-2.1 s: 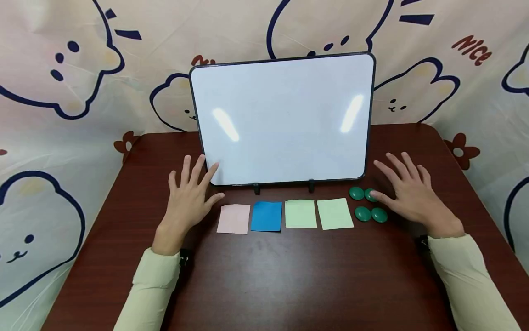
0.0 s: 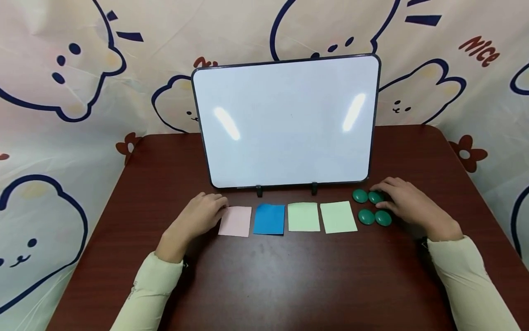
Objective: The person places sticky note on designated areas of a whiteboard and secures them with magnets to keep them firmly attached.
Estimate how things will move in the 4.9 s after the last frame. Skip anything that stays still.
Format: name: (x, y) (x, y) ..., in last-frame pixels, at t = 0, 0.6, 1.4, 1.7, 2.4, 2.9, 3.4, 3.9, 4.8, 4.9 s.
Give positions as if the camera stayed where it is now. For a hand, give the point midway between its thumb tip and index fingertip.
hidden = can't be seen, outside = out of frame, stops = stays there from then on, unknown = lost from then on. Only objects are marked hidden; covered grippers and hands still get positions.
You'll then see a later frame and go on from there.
pink sticky note: (236, 221) (235, 208) (234, 185) (236, 180) (237, 169) stops
round green magnet: (375, 197) (375, 197) (375, 197) (375, 197) (375, 197) (374, 197) (376, 187) (371, 186) (352, 193) (350, 194)
left hand: (220, 211) (219, 196) (217, 175) (220, 171) (217, 159) stops
right hand: (369, 199) (369, 197) (368, 199) (368, 198) (368, 199) (368, 198) (369, 188) (365, 189) (346, 196) (343, 197)

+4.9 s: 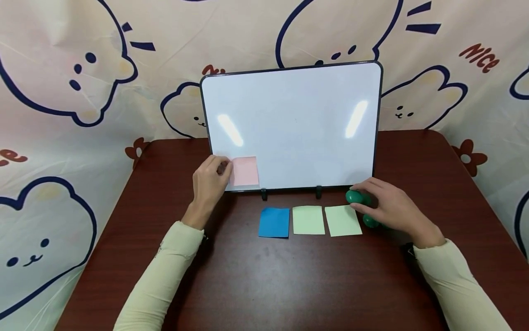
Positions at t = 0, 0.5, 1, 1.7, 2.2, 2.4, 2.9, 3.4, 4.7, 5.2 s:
round green magnet: (354, 197) (346, 196) (335, 199) (328, 202) (321, 203) (319, 202) (310, 204) (303, 204) (284, 198) (276, 193)
right hand: (348, 200) (340, 200) (329, 203) (322, 206) (315, 206) (313, 206) (303, 207) (296, 206) (277, 200) (270, 194)

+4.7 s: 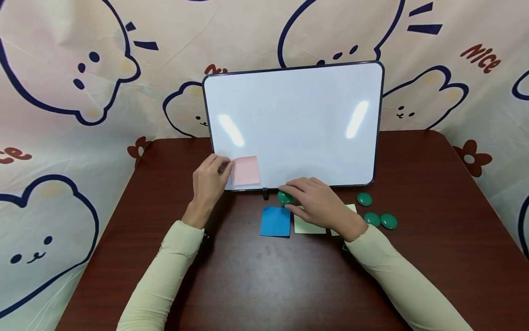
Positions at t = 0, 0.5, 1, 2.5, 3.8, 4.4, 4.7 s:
round green magnet: (285, 197) (278, 192) (269, 186) (254, 169) (242, 162) stops
right hand: (278, 199) (272, 193) (263, 188) (249, 170) (236, 162) (236, 160) (240, 160)

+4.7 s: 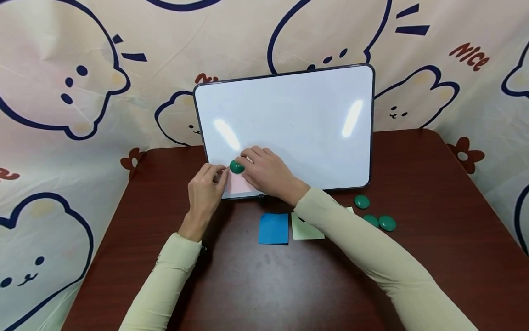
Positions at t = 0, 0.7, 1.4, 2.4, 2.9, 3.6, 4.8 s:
left hand: (221, 170) (220, 177) (245, 201) (257, 216) (258, 219) (259, 217) (257, 208)
right hand: (234, 167) (255, 185) (279, 205) (351, 211) (370, 223) (379, 224) (378, 216)

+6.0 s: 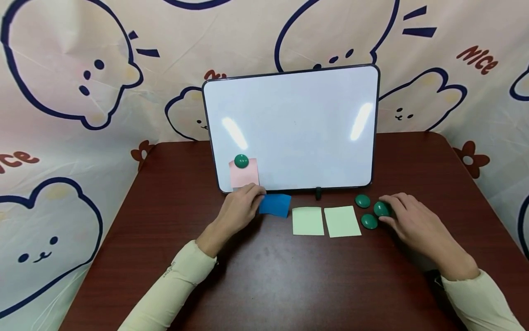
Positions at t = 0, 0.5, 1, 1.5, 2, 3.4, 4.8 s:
blue sticky note: (275, 205) (273, 200) (273, 197) (271, 187) (274, 183) (273, 171) (273, 171)
round green magnet: (382, 209) (379, 210) (380, 209) (380, 209) (379, 210) (379, 212) (360, 213)
left hand: (259, 196) (257, 193) (256, 190) (254, 182) (256, 178) (256, 164) (256, 162)
right hand: (376, 211) (374, 212) (373, 211) (374, 211) (373, 212) (373, 214) (355, 215)

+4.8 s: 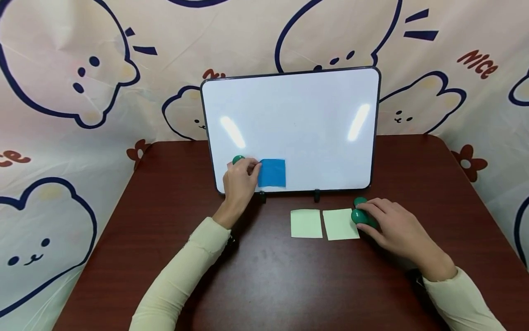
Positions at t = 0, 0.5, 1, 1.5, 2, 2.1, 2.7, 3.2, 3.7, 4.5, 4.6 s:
round green magnet: (360, 216) (357, 216) (356, 216) (357, 215) (357, 215) (356, 214) (344, 212) (336, 209) (327, 210) (315, 209) (313, 209)
right hand: (354, 218) (351, 219) (350, 218) (351, 218) (351, 217) (351, 216) (338, 214) (330, 212) (321, 213) (308, 211) (307, 211)

